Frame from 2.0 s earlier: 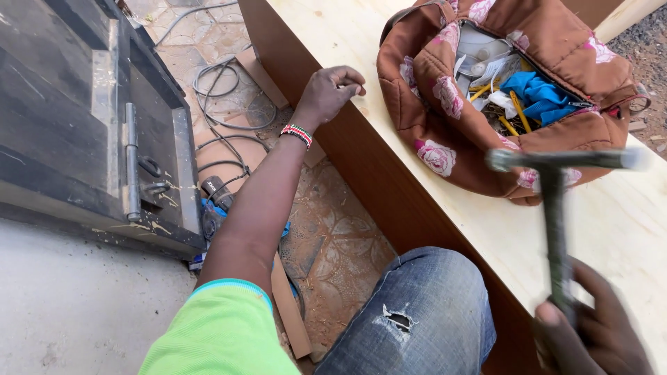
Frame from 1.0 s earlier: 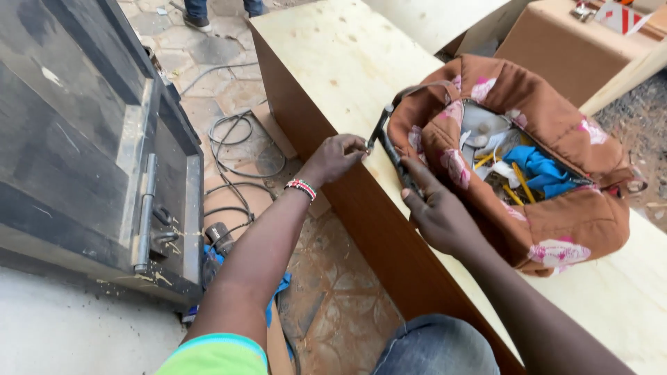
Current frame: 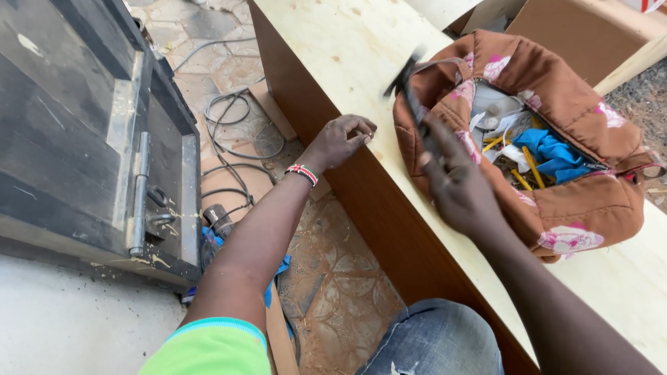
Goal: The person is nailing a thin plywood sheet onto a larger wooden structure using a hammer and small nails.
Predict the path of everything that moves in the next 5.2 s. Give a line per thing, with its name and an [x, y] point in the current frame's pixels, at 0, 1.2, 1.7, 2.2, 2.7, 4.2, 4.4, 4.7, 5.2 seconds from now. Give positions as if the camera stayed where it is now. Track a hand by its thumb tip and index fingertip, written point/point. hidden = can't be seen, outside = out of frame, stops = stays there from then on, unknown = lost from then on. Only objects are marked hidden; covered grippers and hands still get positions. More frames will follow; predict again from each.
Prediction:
black metal hammer: [416, 111] [393, 152] [498, 231] outside outside hidden [588, 271] [471, 182] [405, 134]
small nail: hidden hidden hidden hidden hidden [330, 92] [341, 83] [343, 78] [336, 70]
left hand: [367, 140]/[371, 137] [345, 150]/[366, 119] [343, 142]/[366, 118] [446, 140]/[445, 114] outside [331, 93]/[332, 90] [337, 83]/[340, 83] [343, 75]/[341, 74] [337, 73]/[336, 68]
right hand: [424, 159]/[425, 118] [408, 186]/[404, 150] [523, 299]/[527, 253] outside outside unknown

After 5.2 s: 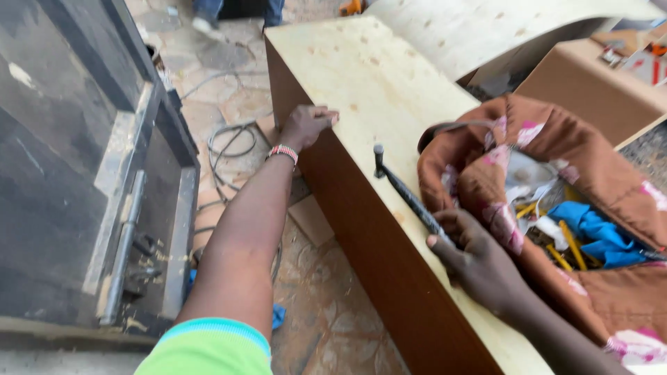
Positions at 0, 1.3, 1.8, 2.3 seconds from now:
black metal hammer: [411, 200] [363, 88] [379, 85] [349, 120]
left hand: [335, 122]/[335, 117] [328, 112]/[331, 113] [315, 115]/[313, 82] [309, 129]/[315, 90]
right hand: [432, 243]/[434, 226] [361, 112]/[370, 82] [375, 129]/[380, 101] [367, 138]/[371, 121]

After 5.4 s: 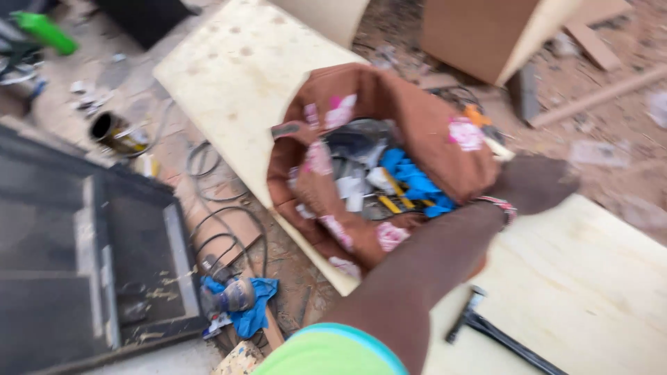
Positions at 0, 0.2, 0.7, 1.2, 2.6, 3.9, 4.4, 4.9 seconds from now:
black metal hammer: [502, 340] [502, 340] [502, 340] [502, 340] [502, 340] [502, 340] [459, 288] [459, 286]
brown floral tool bag: [377, 167] [377, 167] [377, 167] [377, 167] [370, 169] [361, 198] [359, 207] [360, 200]
left hand: [577, 180]/[558, 177] [559, 190]/[541, 184] [530, 202]/[513, 204] [521, 204]/[501, 204] [417, 213]/[383, 199] [396, 212]/[366, 197] [391, 213]/[376, 207] [394, 206]/[382, 210]

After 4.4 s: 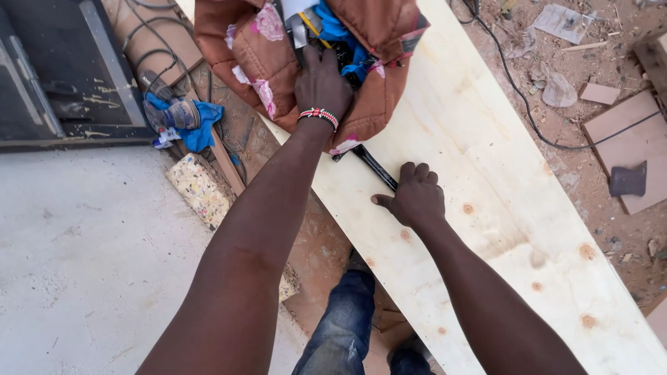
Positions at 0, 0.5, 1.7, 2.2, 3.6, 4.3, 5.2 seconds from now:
black metal hammer: [377, 170] [382, 169] [389, 169] [391, 170] [393, 172] stops
brown floral tool bag: [307, 52] [313, 45] [318, 48] [320, 51] [323, 52] [324, 52] [329, 58]
bunch of small nails: hidden hidden [341, 61] hidden [323, 42] hidden hidden
left hand: [344, 72]/[329, 58] [349, 64]/[335, 65] [337, 45]/[344, 40] [337, 53]/[324, 44] [319, 50]/[322, 29] [350, 73]/[351, 65] [362, 85]/[355, 86]
right hand: [372, 198]/[410, 175] [377, 200]/[415, 177] [383, 200]/[423, 177] [385, 201]/[425, 177] [387, 202]/[426, 180] [386, 202]/[428, 180] [388, 202]/[422, 186]

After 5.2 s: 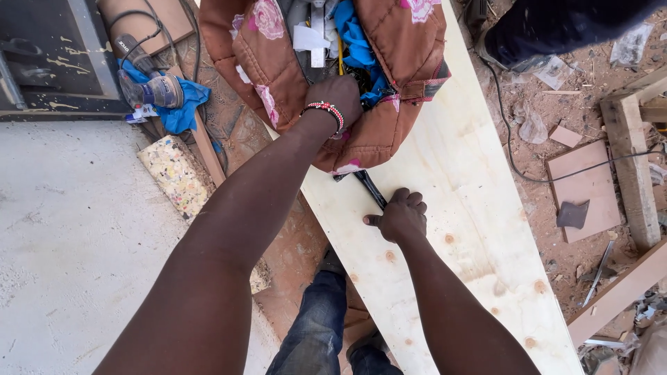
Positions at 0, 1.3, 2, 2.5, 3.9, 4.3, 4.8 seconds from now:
black metal hammer: [373, 191] [374, 190] [377, 184] [431, 318] outside outside outside
bunch of small nails: hidden [340, 92] [383, 160] hidden hidden hidden hidden
left hand: [353, 98]/[346, 97] [334, 87]/[334, 78] [401, 140]/[392, 157] [436, 301]/[434, 307] [437, 312]/[444, 309] [466, 321]/[476, 322] [438, 320]/[454, 313]
right hand: [365, 217]/[398, 204] [364, 218]/[404, 199] [378, 209]/[404, 197] [431, 340]/[441, 341] outside outside outside

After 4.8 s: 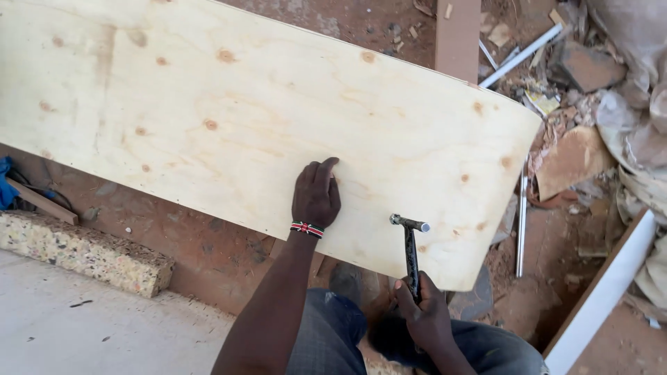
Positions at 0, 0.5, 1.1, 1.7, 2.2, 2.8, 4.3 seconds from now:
black metal hammer: [411, 255] [330, 277] [351, 297] [382, 311] [382, 306] [396, 293] [372, 288]
bunch of small nails: hidden hidden [302, 186] [300, 180] [307, 193] [290, 194] [290, 194]
left hand: [333, 182]/[337, 162] [318, 188]/[326, 180] [301, 208]/[302, 198] [304, 200]/[309, 191] [312, 217]/[313, 212] [333, 249]/[331, 246] [343, 249]/[342, 246]
right hand: [399, 290]/[401, 298] [333, 300]/[334, 280] [345, 315]/[348, 309] [368, 326]/[371, 320] [371, 322]/[370, 318] [384, 312]/[383, 310] [370, 323]/[384, 290]

